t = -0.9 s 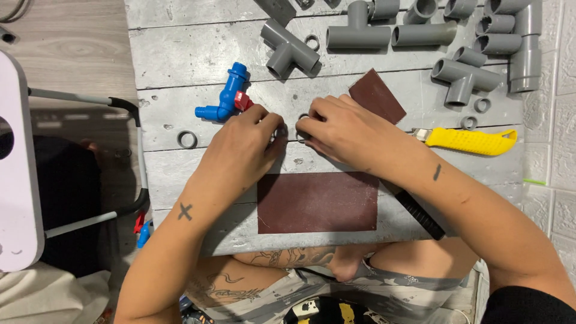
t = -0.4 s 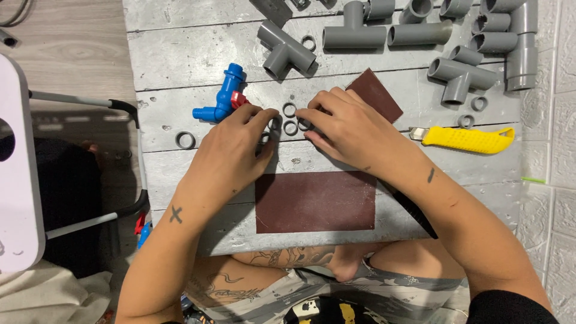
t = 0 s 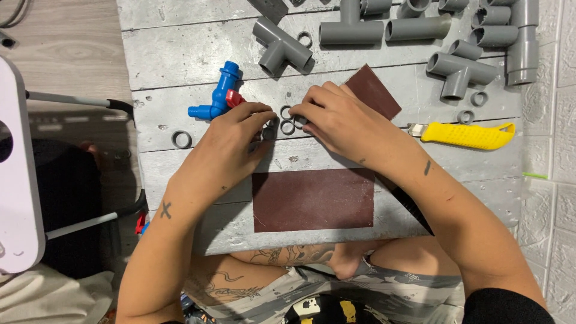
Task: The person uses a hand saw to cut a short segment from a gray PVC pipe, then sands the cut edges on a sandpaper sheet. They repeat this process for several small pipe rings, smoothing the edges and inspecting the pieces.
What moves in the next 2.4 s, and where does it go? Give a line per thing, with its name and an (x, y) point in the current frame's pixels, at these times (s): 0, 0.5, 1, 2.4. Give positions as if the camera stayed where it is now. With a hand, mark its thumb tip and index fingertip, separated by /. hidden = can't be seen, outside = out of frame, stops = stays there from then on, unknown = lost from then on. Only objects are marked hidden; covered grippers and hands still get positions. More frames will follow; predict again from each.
right hand: (303, 124)/(294, 112) (294, 137)/(291, 114) (290, 130)/(288, 119) (303, 129)/(294, 112)

